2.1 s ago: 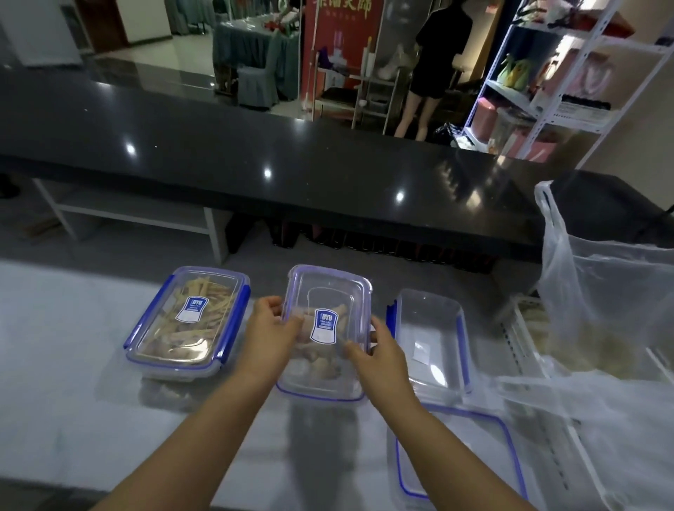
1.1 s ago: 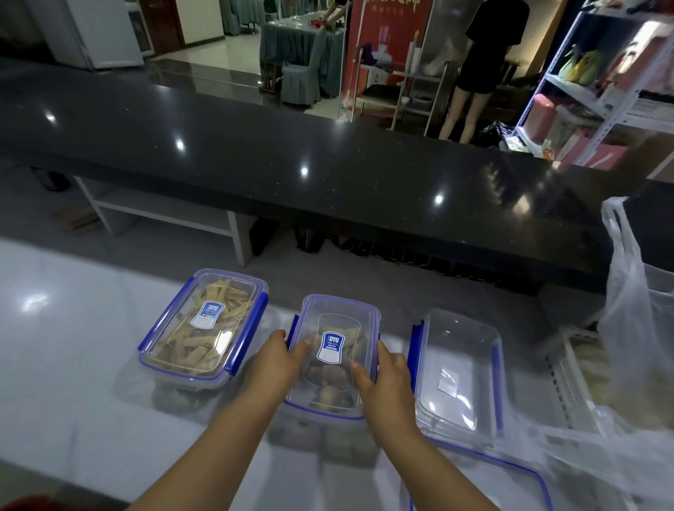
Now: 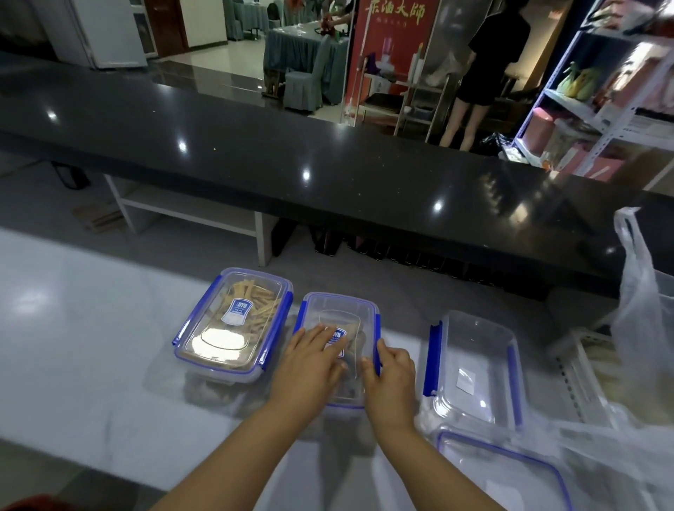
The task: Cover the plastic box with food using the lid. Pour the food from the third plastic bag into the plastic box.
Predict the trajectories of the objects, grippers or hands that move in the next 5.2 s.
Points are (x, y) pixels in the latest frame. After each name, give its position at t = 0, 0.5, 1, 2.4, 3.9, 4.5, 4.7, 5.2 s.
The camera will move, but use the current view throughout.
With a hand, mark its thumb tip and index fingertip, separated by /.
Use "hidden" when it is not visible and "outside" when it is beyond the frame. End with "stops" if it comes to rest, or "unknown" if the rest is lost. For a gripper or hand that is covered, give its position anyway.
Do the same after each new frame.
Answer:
clear lid with blue rim: (337, 346) (317, 343) stops
clear box of brownish food: (337, 358) (318, 356) stops
translucent white plastic bag: (645, 327) (645, 327) (645, 327) outside (514, 364) (523, 362) (523, 357) (499, 348)
pale yellow food pieces: (648, 390) (648, 390) (648, 390) outside (525, 395) (532, 394) (534, 391) (504, 383)
left hand: (343, 353)/(350, 319) (393, 392)/(401, 378) (665, 397)/outside outside (488, 336)/(492, 327) (542, 408)/(537, 336) (552, 426)/(539, 350) (487, 337)/(483, 312)
right hand: (366, 355)/(375, 338) (467, 416)/(449, 401) outside outside (602, 297)/(603, 295) (569, 404)/(593, 412) (582, 376)/(600, 390) (556, 325)/(581, 292)

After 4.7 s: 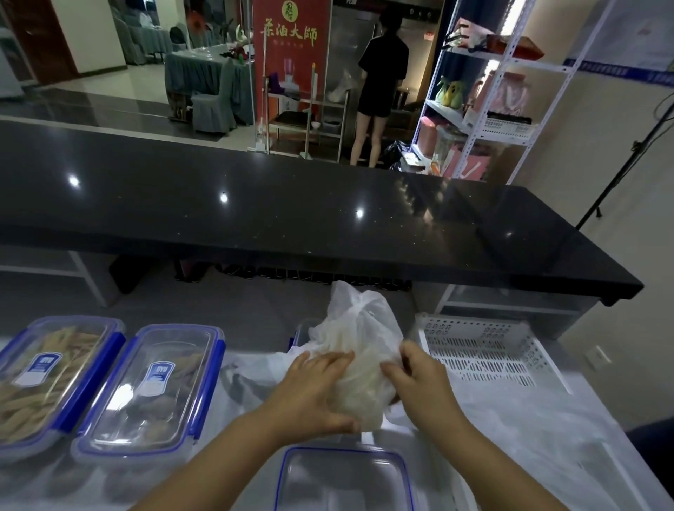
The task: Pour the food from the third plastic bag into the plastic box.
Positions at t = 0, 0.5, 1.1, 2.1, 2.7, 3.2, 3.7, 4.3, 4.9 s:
translucent white plastic bag: (356, 353) (334, 349) (324, 354) (346, 354) (333, 367) (336, 372) (351, 356) (321, 364) (319, 373)
pale yellow food pieces: (360, 385) (329, 384) (326, 408) (346, 382) (338, 401) (339, 403) (346, 391) (324, 405) (325, 399)
left hand: (361, 418)/(355, 345) (307, 341)/(308, 316) (331, 382)/(332, 314) (348, 317)/(348, 310) (309, 364)/(330, 331) (311, 365)/(332, 366) (329, 344)/(345, 311) (311, 432)/(317, 386) (292, 349)/(299, 346)
right hand: (383, 362)/(395, 373) (354, 318)/(374, 282) (320, 376)/(315, 371) (385, 297)/(380, 298) (354, 360)/(344, 361) (365, 341)/(362, 346) (386, 293)/(379, 298) (324, 372)/(324, 365) (354, 389)/(350, 355)

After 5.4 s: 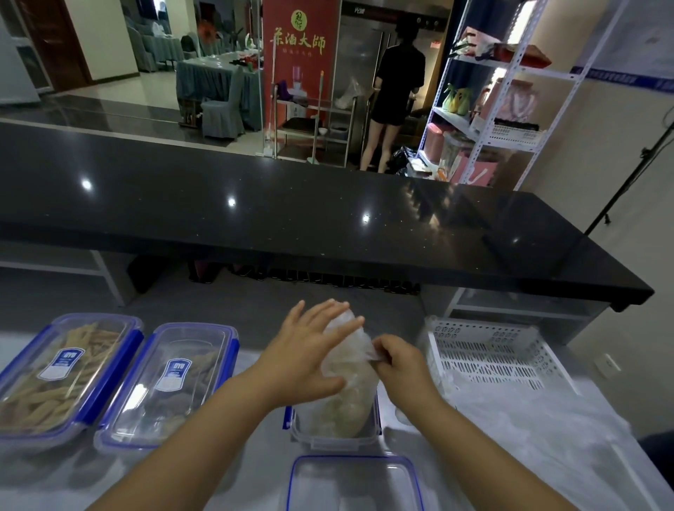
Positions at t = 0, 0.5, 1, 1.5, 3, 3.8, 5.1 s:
translucent white plastic bag: (345, 379) (339, 367) (336, 372) (340, 366) (336, 357) (319, 379) (326, 363)
pale yellow food pieces: (342, 406) (342, 394) (340, 393) (342, 391) (323, 388) stops
left hand: (346, 375)/(362, 311) (343, 342)/(343, 330) (329, 346)/(335, 309) (321, 330)/(339, 305) (317, 341)/(336, 290) (292, 394)/(315, 396) (316, 348)/(323, 330)
right hand: (371, 359)/(369, 359) (370, 324)/(367, 305) (362, 379)/(367, 384) (380, 339)/(385, 323) (367, 346)/(364, 324) (327, 361)/(329, 334) (346, 336)/(351, 305)

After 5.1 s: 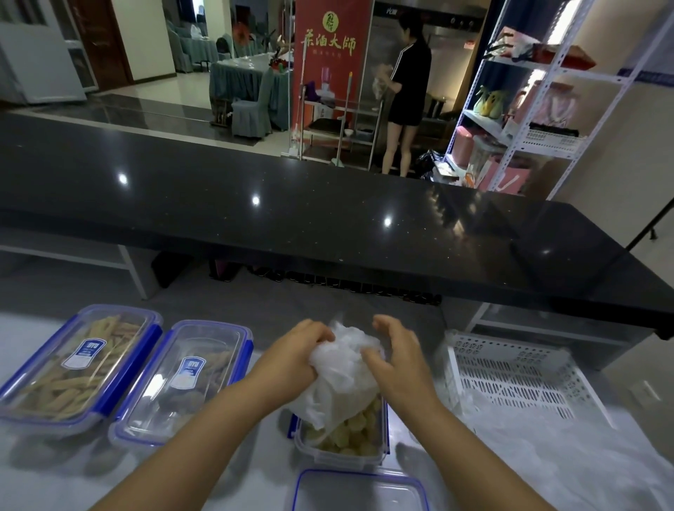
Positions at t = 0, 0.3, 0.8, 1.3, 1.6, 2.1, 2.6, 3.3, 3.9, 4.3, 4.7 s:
translucent white plastic bag: (339, 374) (346, 376) (361, 381) (373, 378) (402, 361) (412, 375) (384, 377) (369, 369) (520, 373) (525, 398) (497, 406)
clear box with blue clips: (343, 413) (343, 413) (343, 413) (343, 413) (343, 413) (342, 404) (334, 399) (331, 401) (338, 399) stops
left hand: (329, 358)/(337, 339) (364, 377)/(348, 321) (339, 383)/(347, 364) (318, 371)/(323, 356) (339, 416)/(345, 396) (308, 384)/(319, 351) (300, 386)/(308, 366) (297, 389)/(302, 369) (534, 415)/(520, 336) (526, 413)/(537, 397) (504, 446)/(500, 414)
right hand: (361, 348)/(367, 315) (340, 391)/(344, 325) (363, 402)/(371, 327) (385, 394)/(380, 383) (410, 373)/(409, 361) (441, 388)/(417, 347) (372, 454)/(344, 415) (357, 401)/(332, 375) (544, 351)/(536, 355) (554, 437)/(545, 393) (516, 469)/(517, 447)

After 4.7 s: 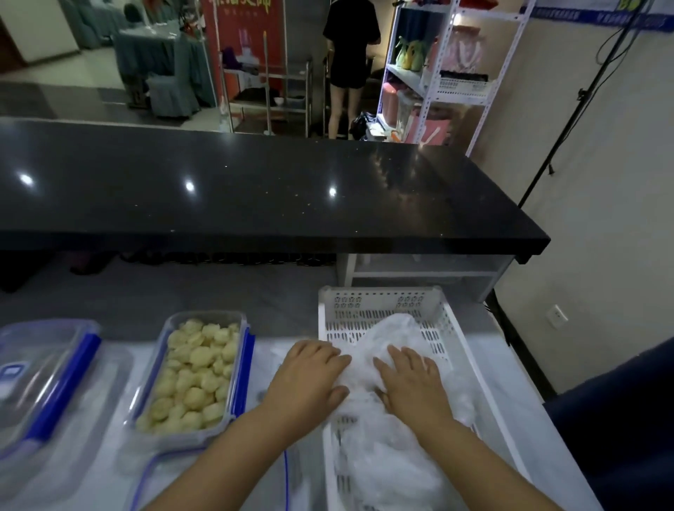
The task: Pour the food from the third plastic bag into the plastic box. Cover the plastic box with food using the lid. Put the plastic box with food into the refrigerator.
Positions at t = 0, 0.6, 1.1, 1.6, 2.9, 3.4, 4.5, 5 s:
translucent white plastic bag: (379, 353) (402, 338) stops
pale yellow food pieces: (193, 374) (193, 374) (193, 374) (193, 374) (177, 376) (174, 376) (181, 425) outside
clear box with blue clips: (194, 377) (194, 377) (194, 377) (194, 377) (179, 381) (176, 381) (183, 428) outside
clear lid with blue rim: (211, 487) outside outside (153, 423) (169, 371) (166, 371) (161, 425) outside
left hand: (347, 392)/(351, 362) outside outside (111, 424)/(118, 412) (132, 373)/(108, 347) (126, 371)/(111, 348) (103, 448)/(115, 424) outside
right hand: (376, 410)/(384, 389) (318, 427)/(314, 383) outside/(267, 484) (199, 428)/(259, 371) (176, 396)/(204, 341) (177, 393)/(208, 336) (178, 497)/(203, 476) outside

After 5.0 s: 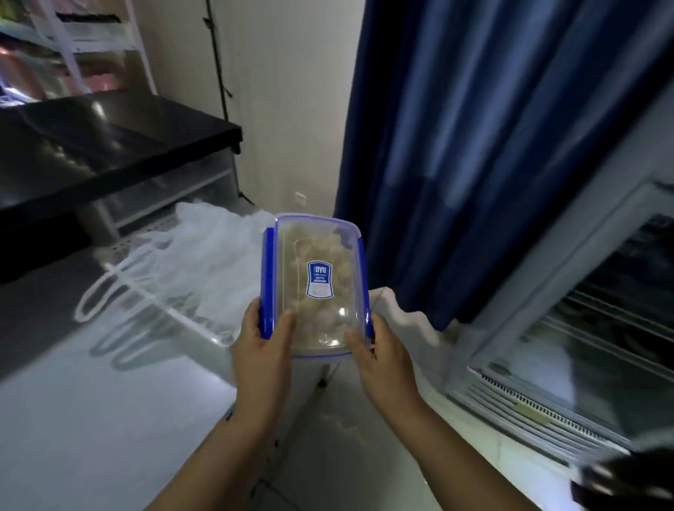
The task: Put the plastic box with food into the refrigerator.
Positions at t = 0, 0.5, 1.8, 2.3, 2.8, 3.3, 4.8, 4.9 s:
pale yellow food pieces: (317, 292) (523, 275) (563, 233) outside outside outside (618, 267) (613, 266)
clear box with blue clips: (316, 293) (519, 278) (558, 238) outside outside outside (609, 271) (605, 270)
clear lid with blue rim: (317, 284) (530, 269) (567, 226) outside outside outside (619, 264) (615, 263)
glass refrigerator door: (600, 327) (600, 327) outside outside outside outside stops
left hand: (294, 306)/(285, 289) (512, 283)/(510, 269) (549, 227)/(543, 227) outside outside outside (590, 292)/(608, 286) (586, 292)/(605, 284)
right hand: (347, 328)/(350, 313) (552, 302)/(549, 299) (637, 242)/(632, 236) outside outside outside (634, 301)/(634, 280) (630, 301)/(629, 279)

